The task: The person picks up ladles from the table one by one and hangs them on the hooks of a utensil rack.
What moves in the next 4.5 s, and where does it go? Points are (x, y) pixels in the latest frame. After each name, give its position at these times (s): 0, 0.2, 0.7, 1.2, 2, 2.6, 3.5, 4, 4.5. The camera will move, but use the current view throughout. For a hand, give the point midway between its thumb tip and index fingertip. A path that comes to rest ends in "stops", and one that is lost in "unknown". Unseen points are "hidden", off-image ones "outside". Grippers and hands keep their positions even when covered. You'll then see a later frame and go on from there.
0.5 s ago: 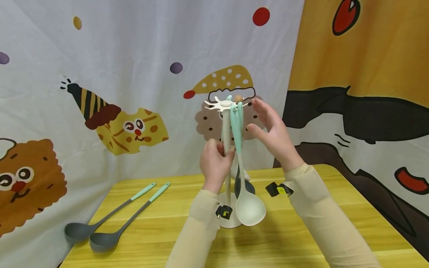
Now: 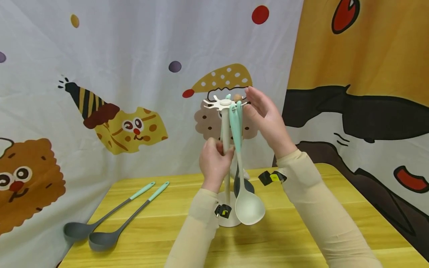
left hand: (229, 149) (228, 149) (229, 149) (228, 149) (227, 151) (222, 160) (210, 171) (200, 178) (184, 183)
right hand: (248, 96) (245, 95) (241, 98) stops

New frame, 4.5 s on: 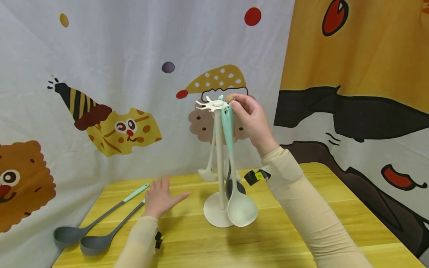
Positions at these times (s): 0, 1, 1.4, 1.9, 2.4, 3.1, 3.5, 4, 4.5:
gray ladle with mint handle: (123, 223) (123, 223) (123, 223) (126, 222) (135, 205) (158, 181) (166, 167) (175, 155) (183, 146)
left hand: (179, 184) (155, 197) (144, 206) (143, 208) (150, 192) (163, 171) (171, 159) (179, 148) (185, 140)

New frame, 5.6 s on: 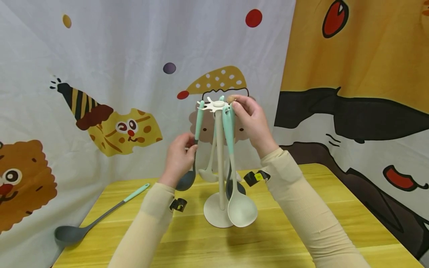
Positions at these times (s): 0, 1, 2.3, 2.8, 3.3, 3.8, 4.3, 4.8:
left hand: (198, 143) (201, 148) (186, 170) (172, 173) (154, 181) (139, 188) (129, 195) (126, 203)

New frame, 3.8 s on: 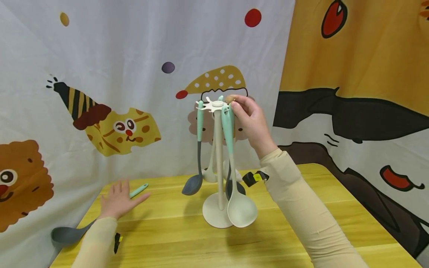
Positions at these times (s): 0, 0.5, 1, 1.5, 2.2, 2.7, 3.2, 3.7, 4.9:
gray ladle with mint handle: (99, 218) (99, 218) (99, 218) (102, 217) (105, 215) (119, 202) (133, 190) (147, 174) (184, 160)
left hand: (137, 188) (127, 195) (124, 203) unknown

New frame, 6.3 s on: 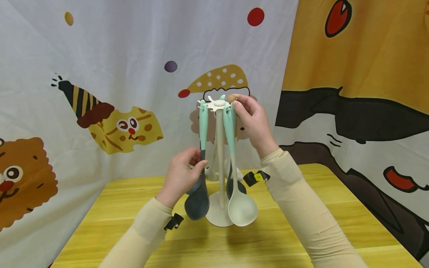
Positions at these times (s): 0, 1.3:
left hand: (206, 161) (199, 168)
right hand: (235, 100) (239, 115)

